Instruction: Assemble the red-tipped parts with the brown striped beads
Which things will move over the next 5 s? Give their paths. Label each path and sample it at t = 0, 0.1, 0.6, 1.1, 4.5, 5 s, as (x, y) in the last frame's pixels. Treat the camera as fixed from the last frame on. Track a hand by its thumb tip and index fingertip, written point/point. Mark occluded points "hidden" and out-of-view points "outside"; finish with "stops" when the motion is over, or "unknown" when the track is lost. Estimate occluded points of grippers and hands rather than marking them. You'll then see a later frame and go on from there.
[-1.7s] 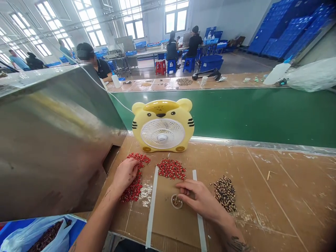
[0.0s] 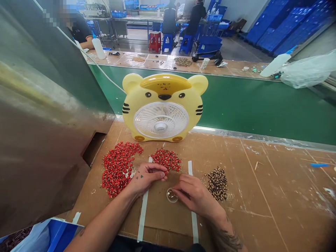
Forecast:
right hand: (174, 190)/(176, 196) (174, 191)/(176, 198) (175, 191)/(177, 198) (183, 186)/(183, 191) unknown

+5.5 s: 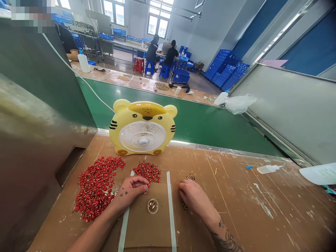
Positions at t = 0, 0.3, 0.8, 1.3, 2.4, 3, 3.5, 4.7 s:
left hand: (148, 187)/(148, 185) (149, 187)/(148, 185) (149, 187)/(149, 185) (149, 187)/(148, 185) (149, 186)/(150, 186) (148, 187)/(151, 186) (148, 186)/(151, 188) (121, 173)/(126, 173)
right hand: (185, 189)/(183, 197) (184, 190)/(182, 195) (182, 185)/(180, 191) (181, 182)/(180, 188) (151, 187)/(151, 189) (153, 186)/(151, 189) (153, 186)/(150, 187) (159, 196)/(157, 196)

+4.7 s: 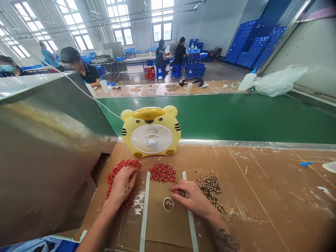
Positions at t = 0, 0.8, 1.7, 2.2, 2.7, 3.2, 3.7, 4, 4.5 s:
thin wooden glue stick: (170, 203) (170, 203) (168, 203) (168, 202) (168, 201) (171, 204) (170, 203) (171, 189) (170, 189)
small red-tipped part: hidden hidden hidden hidden (154, 185) (162, 192) stops
left hand: (138, 173)/(142, 173) (137, 173)/(141, 174) (134, 176)/(139, 179) (144, 183)/(148, 184) (152, 185)/(154, 186) (161, 192)/(161, 190) (164, 191)/(163, 188) stops
right hand: (173, 194)/(172, 194) (172, 197)/(173, 199) (170, 200)/(170, 205) (170, 200)/(170, 205) (172, 199)/(174, 208) (172, 199)/(176, 208) (173, 200)/(177, 207) (177, 189)/(178, 194) (175, 189)/(175, 193)

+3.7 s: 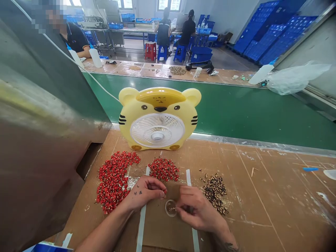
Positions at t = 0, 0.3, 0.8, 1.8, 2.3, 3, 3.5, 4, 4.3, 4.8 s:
thin wooden glue stick: (174, 208) (176, 194) (174, 193) (171, 207) stops
small red-tipped part: (165, 193) (166, 193) (166, 193) (164, 189) (164, 190) (164, 187) stops
left hand: (167, 195)/(166, 191) (167, 196)/(166, 191) (167, 195)/(166, 191) (165, 192)/(164, 186) (165, 193)/(164, 188) (166, 190)/(164, 186) (165, 189)/(165, 188) (160, 188)/(165, 190) stops
right hand: (177, 206)/(181, 212) (184, 194)/(184, 199) (181, 193)/(181, 198) (190, 194)/(190, 197) (204, 211)/(201, 218) (168, 187)/(167, 187) (166, 187)/(166, 188) (166, 187)/(166, 186) (166, 187)/(166, 186) (165, 187)/(164, 187)

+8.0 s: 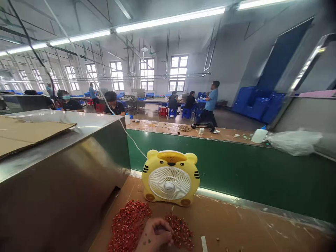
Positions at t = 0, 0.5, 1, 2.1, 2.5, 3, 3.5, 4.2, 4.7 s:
small red-tipped part: (172, 235) (173, 241) (176, 245) outside outside outside (181, 251) stops
brown striped bead: hidden hidden hidden hidden hidden hidden hidden (199, 251) outside
left hand: (172, 234)/(171, 233) (173, 238)/(171, 237) (176, 244)/(174, 242) outside/(181, 251) outside outside (181, 250)/(180, 248) stops

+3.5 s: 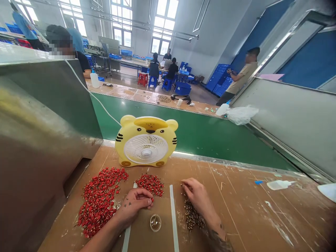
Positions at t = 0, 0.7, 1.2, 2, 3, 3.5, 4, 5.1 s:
small red-tipped part: hidden hidden hidden hidden hidden hidden (146, 192) (149, 201)
brown striped bead: hidden (167, 196) (153, 202) (154, 199) hidden hidden hidden hidden
left hand: (153, 201)/(151, 198) (153, 202)/(152, 199) (152, 201)/(152, 198) (152, 201)/(152, 199) (119, 189)/(122, 191) (114, 192)/(118, 196) (148, 193)/(145, 192) (150, 203)/(149, 199)
right hand: (183, 185)/(180, 185) (169, 195)/(168, 198) (156, 202)/(154, 205) (156, 201)/(155, 201) (158, 212)/(157, 211) (154, 214)/(154, 216) (157, 223)/(156, 223) (155, 218)/(159, 226)

